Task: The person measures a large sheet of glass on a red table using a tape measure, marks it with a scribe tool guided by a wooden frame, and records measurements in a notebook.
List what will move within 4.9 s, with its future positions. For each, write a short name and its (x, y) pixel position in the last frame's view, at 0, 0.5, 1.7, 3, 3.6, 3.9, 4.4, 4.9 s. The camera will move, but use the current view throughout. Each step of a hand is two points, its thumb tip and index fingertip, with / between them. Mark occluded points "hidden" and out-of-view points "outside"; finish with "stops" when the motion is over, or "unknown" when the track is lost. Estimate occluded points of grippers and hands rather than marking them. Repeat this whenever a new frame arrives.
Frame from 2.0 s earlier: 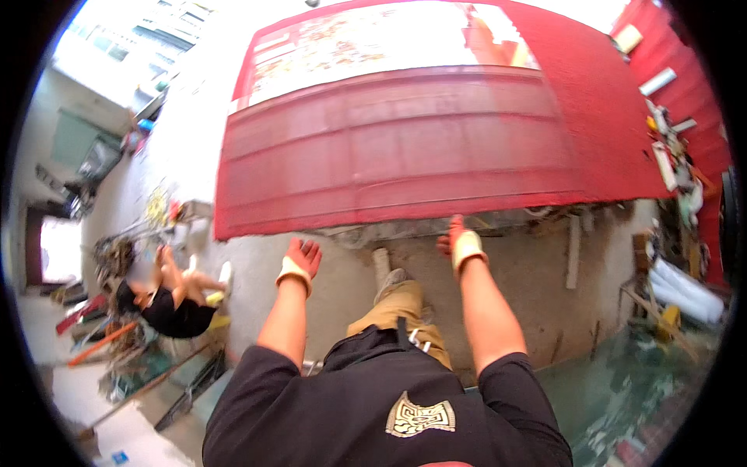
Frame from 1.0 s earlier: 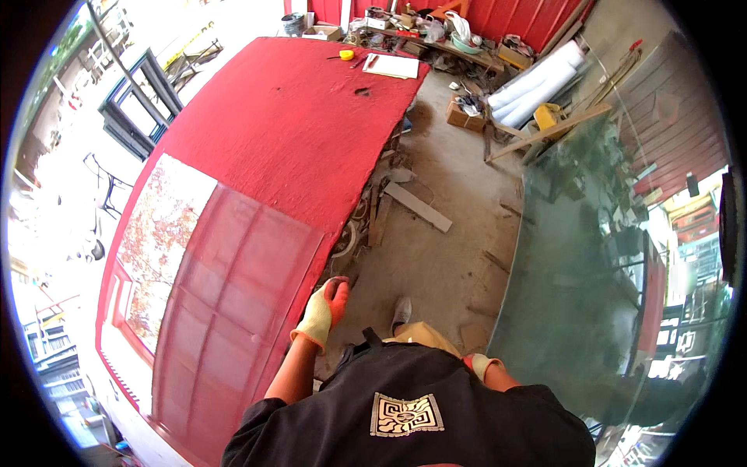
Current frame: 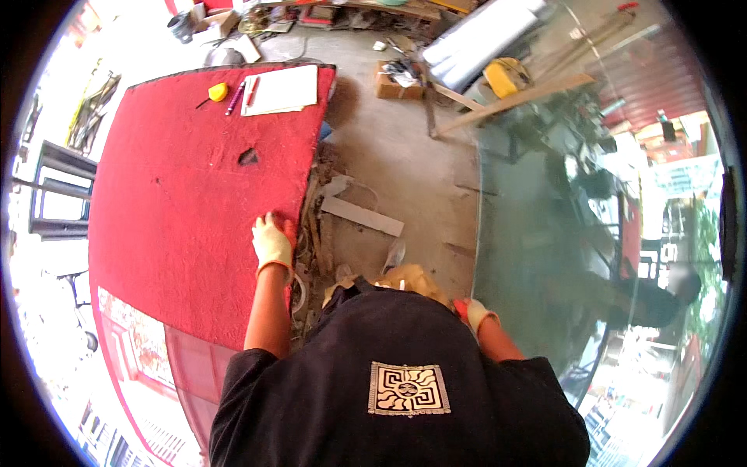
red pen: (252, 91) (252, 91) (252, 91) (283, 78) (283, 79) (283, 79) (283, 79) (278, 76)
left hand: (288, 224)/(272, 212) (277, 221)/(267, 222) (227, 117)/(221, 110) (224, 111)/(218, 105) stops
right hand: (453, 308)/(456, 306) (459, 226)/(458, 230) (315, 86)/(310, 76) (276, 92)/(276, 95) (276, 93)/(275, 94) (276, 93)/(275, 94) stops

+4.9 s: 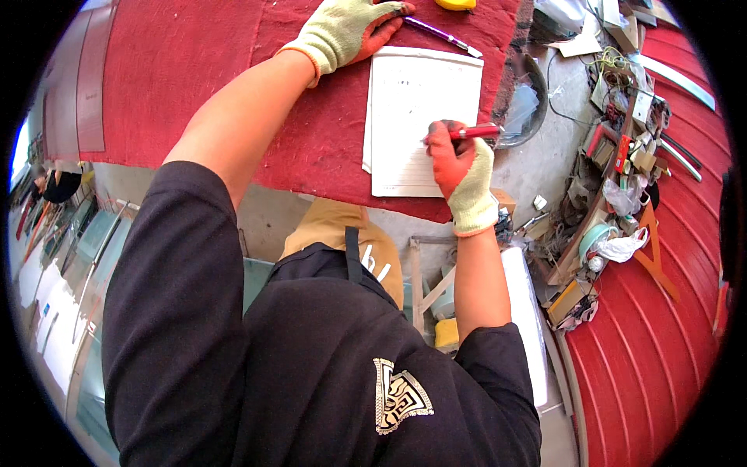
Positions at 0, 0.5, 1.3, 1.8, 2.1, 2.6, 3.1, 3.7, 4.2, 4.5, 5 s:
red pen: (466, 133) (376, 136) (354, 144) (360, 147) (360, 147) (360, 147) (360, 147) (360, 147) (360, 147) hidden hidden
purple glass cutter: (438, 33) (440, 33) outside (332, 236) (408, 278) (371, 289) (288, 261) (239, 272) (231, 279) (214, 290) (167, 272)
wooden square frame with diagonal brace: (418, 311) (418, 311) (418, 311) (418, 311) (418, 311) (423, 303) (425, 351) (426, 385) (357, 376) (234, 364) (138, 263)
left hand: (400, 21)/(413, 6) (402, 22)/(413, 6) (338, 9)/outside (326, 230)/(328, 219) (391, 280)/(395, 265) (363, 292)/(366, 279) (290, 263)/(292, 259) (245, 277)/(247, 274) (243, 282)/(247, 285) (217, 286)/(224, 280) (163, 266)/(166, 257)
right hand: (430, 126)/(431, 133) (399, 161)/(423, 160) (344, 194)/(352, 173) (403, 296)/(401, 291) (413, 371)/(407, 361) (429, 321)/(423, 309) (473, 362)/(471, 361) (486, 396)/(491, 390) (390, 404)/(382, 389) (192, 415)/(186, 385) unknown

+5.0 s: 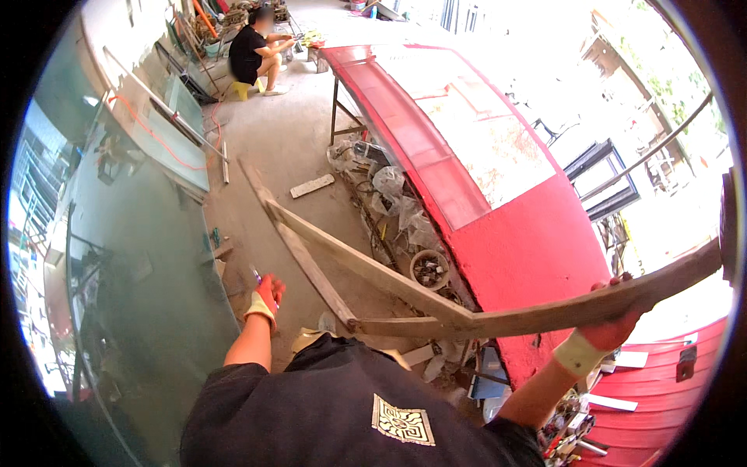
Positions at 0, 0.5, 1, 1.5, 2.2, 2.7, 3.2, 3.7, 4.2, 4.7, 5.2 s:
purple glass cutter: (259, 281) (223, 194) (243, 138) (309, 114) (339, 128) (340, 131) (342, 106) (399, 82) (411, 86) (416, 98) (429, 115)
wooden square frame with diagonal brace: (476, 326) (447, 213) (414, 140) (443, 130) (460, 140) (464, 145) stops
left hand: (266, 275)/(274, 275) (221, 188)/(237, 185) (252, 133)/(254, 142) (317, 109)/(317, 117) (349, 121)/(345, 129) (350, 124)/(345, 134) (347, 99)/(351, 108) (398, 70)/(412, 79) (412, 82)/(428, 91) (413, 92)/(430, 102) (424, 106)/(439, 123)
right hand: (643, 306)/(641, 277) (563, 161)/(549, 153) (418, 138)/(417, 144) (414, 161)/(424, 165) (422, 167)/(430, 171) (419, 164)/(427, 167) (430, 150)/(432, 156) (401, 99)/(406, 101) (412, 103)/(408, 108) (424, 108)/(424, 111) (427, 113)/(424, 112)

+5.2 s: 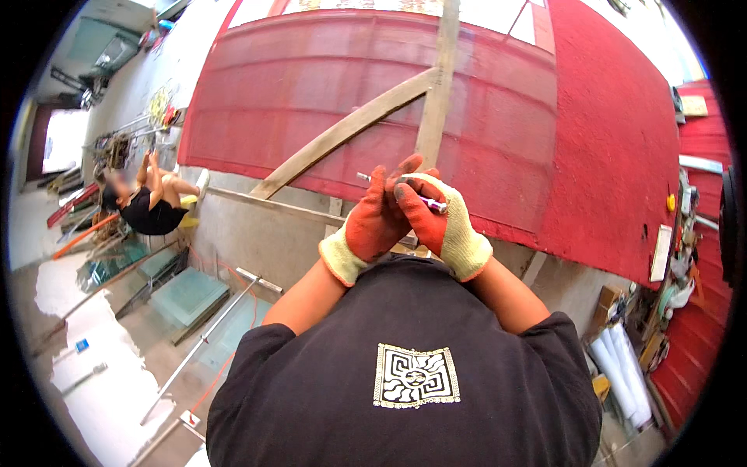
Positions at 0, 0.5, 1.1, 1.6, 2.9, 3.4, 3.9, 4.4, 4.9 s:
purple glass cutter: (409, 195) (539, 219) (599, 221) (600, 203) stops
yellow tape measure: (671, 202) (671, 202) (671, 202) (671, 202) (672, 203) (536, 285) (487, 283) (542, 262) (484, 232)
left hand: (377, 171)/(421, 163) (383, 202)/(393, 204) (434, 166)/(438, 164) (578, 182)/(580, 165) (589, 168)/(587, 154) (523, 270)/(516, 260) (476, 259)/(469, 249) (234, 204)/(238, 197) (211, 173)/(217, 165)
right hand: (400, 191)/(390, 186) (530, 204)/(535, 200) (587, 231)/(595, 217) (617, 223)/(622, 211) (679, 207)/(668, 186) (525, 289)/(524, 239) (477, 270)/(464, 259) (535, 227)/(537, 232) (508, 217)/(510, 218)

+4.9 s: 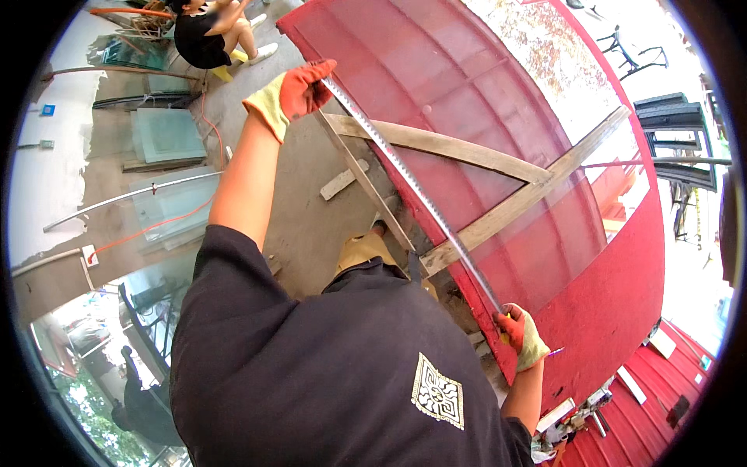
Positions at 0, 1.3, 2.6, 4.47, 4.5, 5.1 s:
wooden square frame with diagonal brace: (550, 179) (548, 171) (542, 157) (537, 158) (537, 157) (531, 147)
yellow tape measure: (505, 330) (494, 261) (469, 151) (509, 252) stops
left hand: (324, 65)/(333, 63) (354, 152)/(362, 157) (351, 146)/(362, 151) (348, 148)/(348, 154) (347, 147)/(347, 153) (341, 133)/(340, 138)
right hand: (499, 317)/(499, 318) (508, 239)/(501, 239) (460, 127)/(461, 138) (518, 231)/(522, 238) stops

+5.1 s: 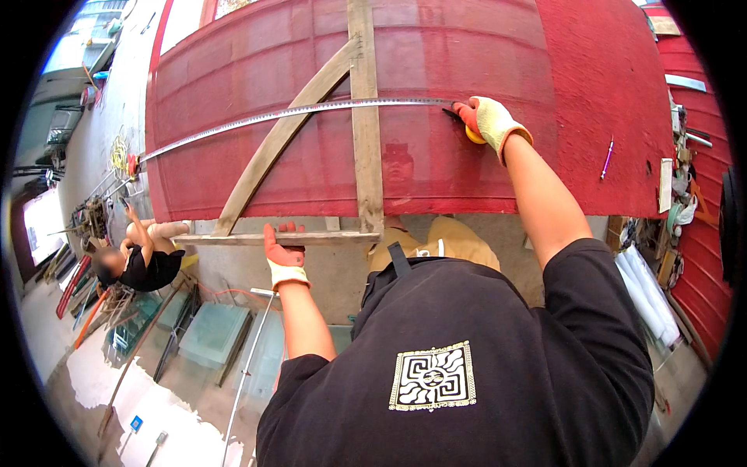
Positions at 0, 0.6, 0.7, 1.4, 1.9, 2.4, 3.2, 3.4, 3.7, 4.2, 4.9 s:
wooden square frame with diagonal brace: (362, 49) (362, 46) (362, 47) (363, 48) (364, 48) (364, 48) (364, 46) (362, 47) (361, 50) (339, 49) (320, 40)
left hand: (265, 227)/(272, 224) (265, 228)/(273, 227) (265, 228)/(273, 227) (267, 227)/(274, 227) (269, 226)/(274, 227) (272, 226)/(278, 228) (275, 227)/(277, 228) (275, 229)/(277, 230) (295, 235)/(291, 229) (246, 237)/(259, 223) (366, 276)/(356, 268)

